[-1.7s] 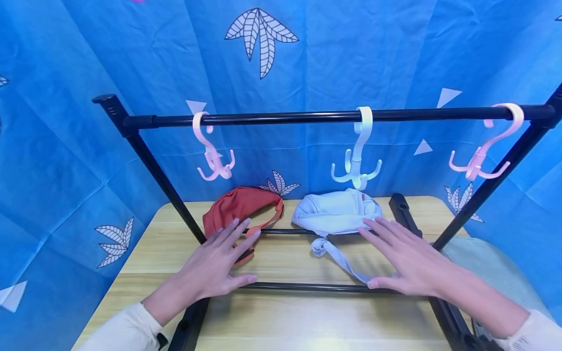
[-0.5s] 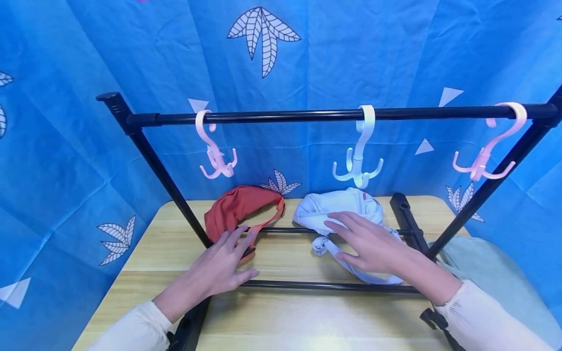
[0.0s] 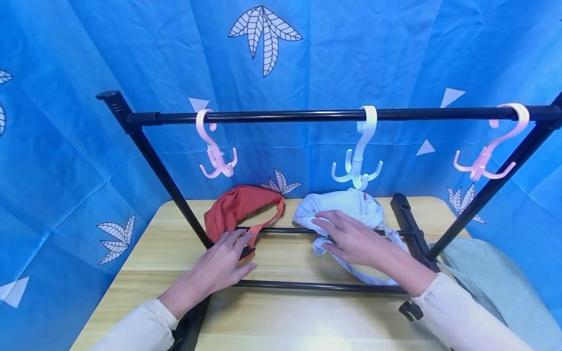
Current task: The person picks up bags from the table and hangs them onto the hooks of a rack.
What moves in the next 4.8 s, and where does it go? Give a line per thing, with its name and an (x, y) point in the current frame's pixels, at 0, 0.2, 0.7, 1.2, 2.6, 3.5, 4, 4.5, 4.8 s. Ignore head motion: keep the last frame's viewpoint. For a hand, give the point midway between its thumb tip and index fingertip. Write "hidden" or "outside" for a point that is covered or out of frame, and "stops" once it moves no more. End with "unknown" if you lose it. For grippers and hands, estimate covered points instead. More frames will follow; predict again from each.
right hand: (315, 234) (309, 232) (297, 229) (288, 225) (268, 220) stops

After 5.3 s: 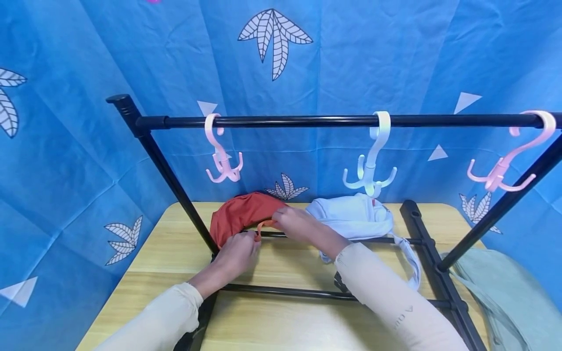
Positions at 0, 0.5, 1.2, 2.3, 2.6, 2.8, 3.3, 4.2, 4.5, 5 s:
red waist bag: (244, 211) (246, 211) (249, 213) (259, 223) (258, 222) (259, 222) (258, 223) (256, 239) (253, 234) (249, 229)
left hand: (254, 245) (248, 240) (246, 233) (238, 230) (235, 229) (234, 228) (232, 224) (221, 215) (216, 214) (208, 204)
right hand: (270, 226) (269, 228) (268, 230) (279, 227) (279, 224) (279, 221) (279, 215) (277, 204) (275, 203) (271, 197)

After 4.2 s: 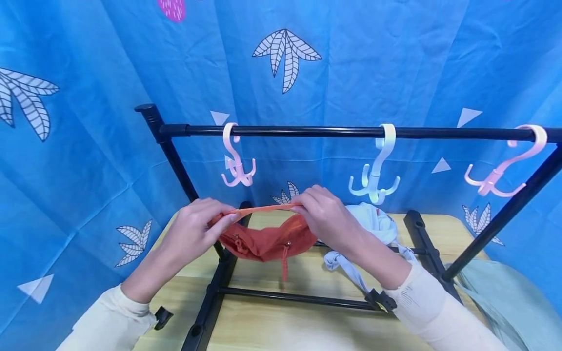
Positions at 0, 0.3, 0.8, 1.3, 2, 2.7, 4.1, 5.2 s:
red waist bag: (266, 242) (263, 237) (259, 231) (257, 235) (252, 220) (250, 211) (256, 221) (261, 243)
left hand: (233, 217) (229, 216) (222, 207) (215, 197) (204, 177) (203, 166) (211, 173) (220, 185)
right hand: (286, 208) (285, 207) (282, 202) (280, 192) (275, 172) (271, 164) (273, 171) (272, 181)

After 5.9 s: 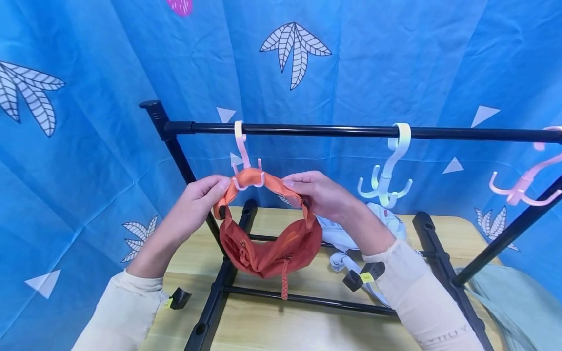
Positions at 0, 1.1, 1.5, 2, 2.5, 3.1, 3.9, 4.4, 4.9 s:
left hand: (228, 188) (222, 202) (222, 202) (218, 205) (215, 208) (211, 211) (224, 230) (235, 238) (243, 244)
right hand: (278, 189) (283, 202) (285, 206) (289, 204) (298, 204) (313, 210) (333, 225) (341, 236) (346, 245)

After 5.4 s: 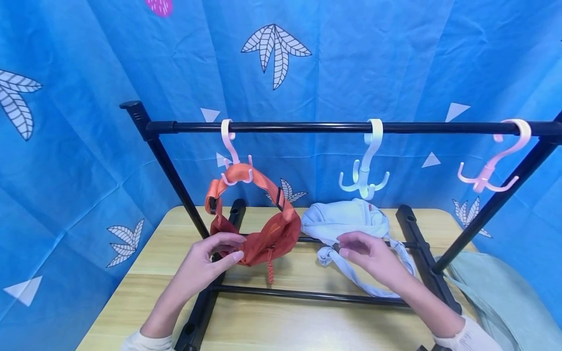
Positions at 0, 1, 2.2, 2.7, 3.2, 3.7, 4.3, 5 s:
left hand: (240, 247) (254, 256) (282, 269) (295, 274) (312, 277) (328, 278) (341, 279) (351, 283)
right hand: (336, 246) (347, 263) (366, 285) (372, 288) (377, 290) (381, 295) (382, 295) (378, 293)

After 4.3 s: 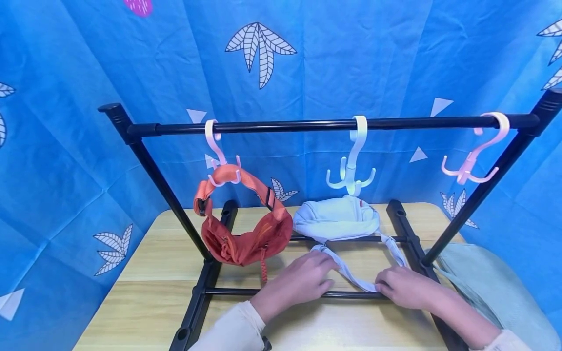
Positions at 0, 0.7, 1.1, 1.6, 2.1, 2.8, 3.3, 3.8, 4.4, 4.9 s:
light blue waist bag: (336, 218) (336, 218) (336, 218) (337, 219) (337, 219) (338, 220) (339, 223) (341, 225) (340, 229) (345, 229)
left hand: (333, 276) (343, 280) (347, 280) (351, 284) (354, 284) (354, 276) (354, 272) (353, 263) (351, 251) (349, 243)
right hand: (373, 290) (369, 288) (369, 287) (368, 285) (366, 292) (366, 272) (368, 271) (372, 258) (376, 245) (383, 238)

